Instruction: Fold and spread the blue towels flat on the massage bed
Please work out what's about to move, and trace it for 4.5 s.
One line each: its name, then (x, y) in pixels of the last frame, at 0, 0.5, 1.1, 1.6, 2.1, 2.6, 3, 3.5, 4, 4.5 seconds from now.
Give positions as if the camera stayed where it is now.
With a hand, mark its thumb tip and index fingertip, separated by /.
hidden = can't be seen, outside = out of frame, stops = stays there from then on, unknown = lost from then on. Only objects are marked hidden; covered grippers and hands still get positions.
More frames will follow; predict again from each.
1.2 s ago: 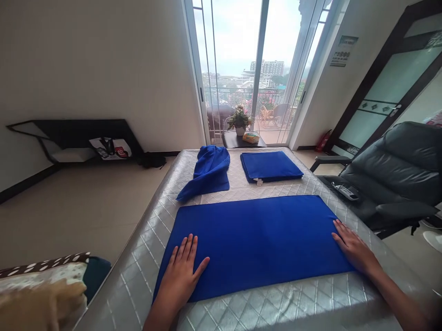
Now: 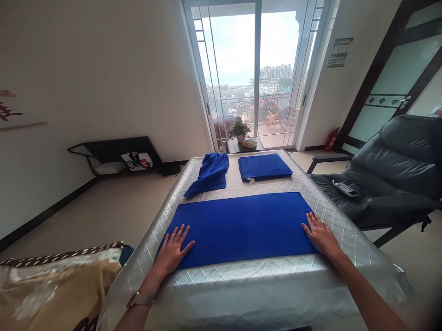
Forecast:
left hand: (193, 243)/(189, 227) (226, 231)/(222, 216) (181, 243)/(177, 230) (182, 243)/(177, 230) (181, 245)/(181, 234) (179, 243)/(178, 233) (240, 218)/(234, 208) (198, 216)/(189, 208) (194, 216)/(186, 209) (193, 217)/(186, 210)
right hand: (304, 226)/(306, 215) (264, 224)/(263, 211) (299, 225)/(304, 214) (304, 224)/(308, 214) (242, 223)/(245, 211) (301, 216)/(305, 206) (301, 216)/(304, 207) (301, 216)/(305, 206) (260, 209)/(260, 200) (266, 203)/(267, 195)

